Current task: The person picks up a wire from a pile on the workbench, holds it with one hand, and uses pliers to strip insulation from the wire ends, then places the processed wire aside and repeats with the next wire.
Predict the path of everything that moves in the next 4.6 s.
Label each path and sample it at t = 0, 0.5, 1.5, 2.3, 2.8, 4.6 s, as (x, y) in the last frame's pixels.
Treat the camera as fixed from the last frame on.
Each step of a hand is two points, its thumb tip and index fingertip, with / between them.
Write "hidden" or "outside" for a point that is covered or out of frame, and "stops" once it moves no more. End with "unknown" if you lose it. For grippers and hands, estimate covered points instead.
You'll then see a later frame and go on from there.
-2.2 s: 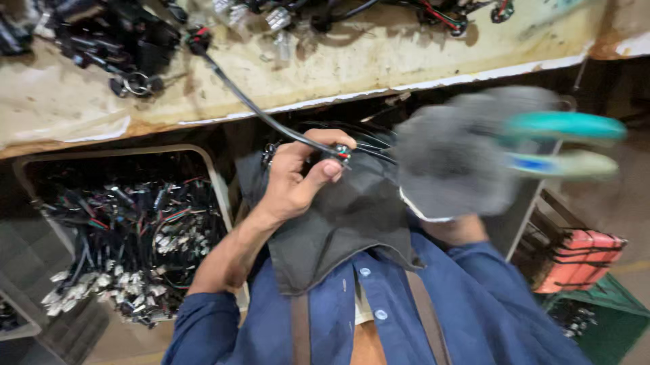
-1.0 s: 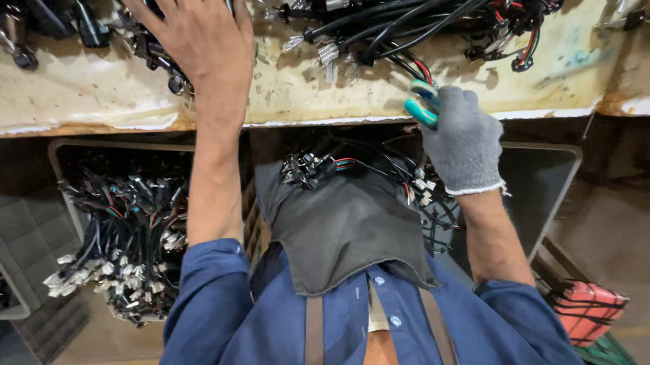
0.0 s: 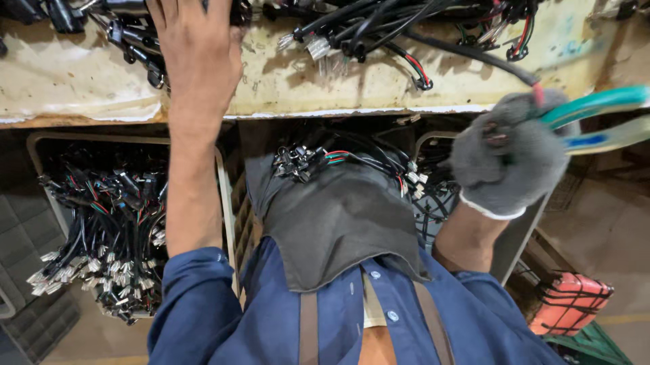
teal-handled pliers: (569, 127) (379, 214) (498, 32) (420, 89) (407, 166) hidden
black sleeved wire harness: (469, 53) (369, 102) hidden (368, 168) hidden hidden
black ignition switch barrel: hidden (341, 164) hidden (312, 180) hidden hidden
black sleeved wire harness: hidden hidden hidden (382, 44) (371, 77) hidden
black ignition switch barrel: hidden hidden hidden (198, 24) (343, 147) hidden
right hand: (506, 142)/(506, 123) (372, 184)/(376, 173) outside (420, 86)/(434, 75) (404, 140)/(386, 139) unknown

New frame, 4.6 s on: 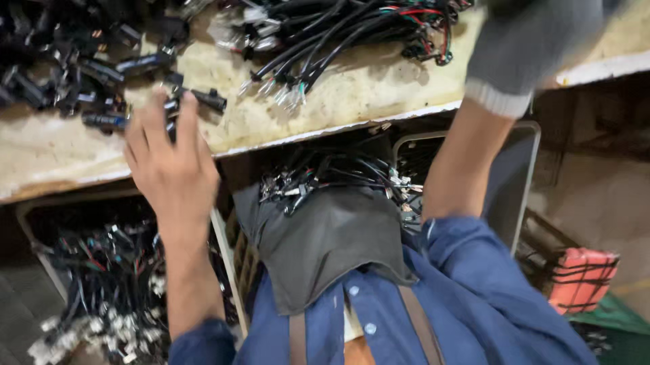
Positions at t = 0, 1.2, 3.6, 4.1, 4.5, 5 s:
teal-handled pliers: hidden (371, 108) hidden (483, 37) (449, 64) (398, 119)
bunch of black wire harnesses: hidden hidden (379, 61) (351, 54) (308, 77) (308, 77)
left hand: (203, 136)/(200, 108) (330, 181)/(334, 158) (197, 102)/(172, 68) (305, 100)/(314, 69) (230, 118)/(224, 87) (168, 114)/(155, 95)

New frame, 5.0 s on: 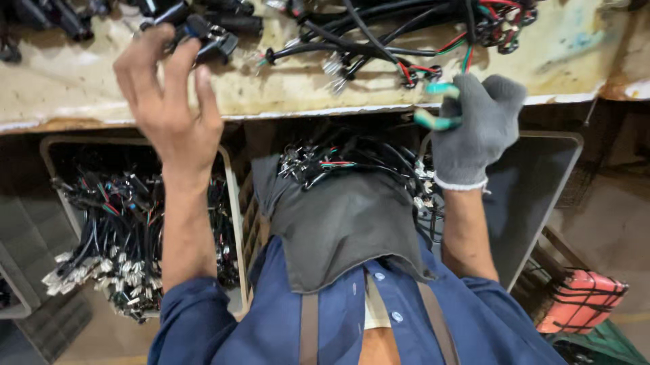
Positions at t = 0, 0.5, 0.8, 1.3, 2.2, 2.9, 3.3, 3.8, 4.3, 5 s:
teal-handled pliers: (442, 106) (448, 85) (507, 75) (441, 165) (380, 89) (470, 163) (415, 151) (504, 98) (409, 110) (476, 104)
black sleeved wire harness: (469, 20) (457, 20) (472, 23) (284, 132) (375, 168) hidden hidden hidden hidden hidden
black ignition switch barrel: hidden (242, 25) (310, 126) (353, 151) (317, 188) hidden hidden hidden hidden hidden
black sleeved wire harness: (364, 27) (364, 27) (364, 27) (364, 27) (365, 39) (426, 57) (365, 64) (378, 84) (374, 158) (374, 158)
black ignition switch barrel: hidden hidden hidden hidden hidden (339, 151) (340, 155) (390, 197) (320, 186) (320, 186)
black ignition switch barrel: hidden hidden hidden hidden hidden hidden hidden hidden (186, 37) (308, 144)
left hand: (205, 63)/(195, 40) (248, 40)/(249, 2) (327, 141)/(329, 109) (372, 160)/(374, 133) (243, 113)/(230, 75) (348, 165)/(354, 138) (358, 170)/(356, 138) (385, 219)/(394, 175) (297, 141)/(301, 115) (329, 160)/(316, 131)
right hand: (451, 99)/(462, 80) (445, 89)/(463, 80) (463, 85)/(479, 80) (396, 143)/(403, 140) (390, 95)/(399, 62) (364, 147)/(364, 123) (364, 143)/(370, 130) (431, 121)/(442, 103) (409, 107)/(411, 80) (413, 109)/(426, 113)

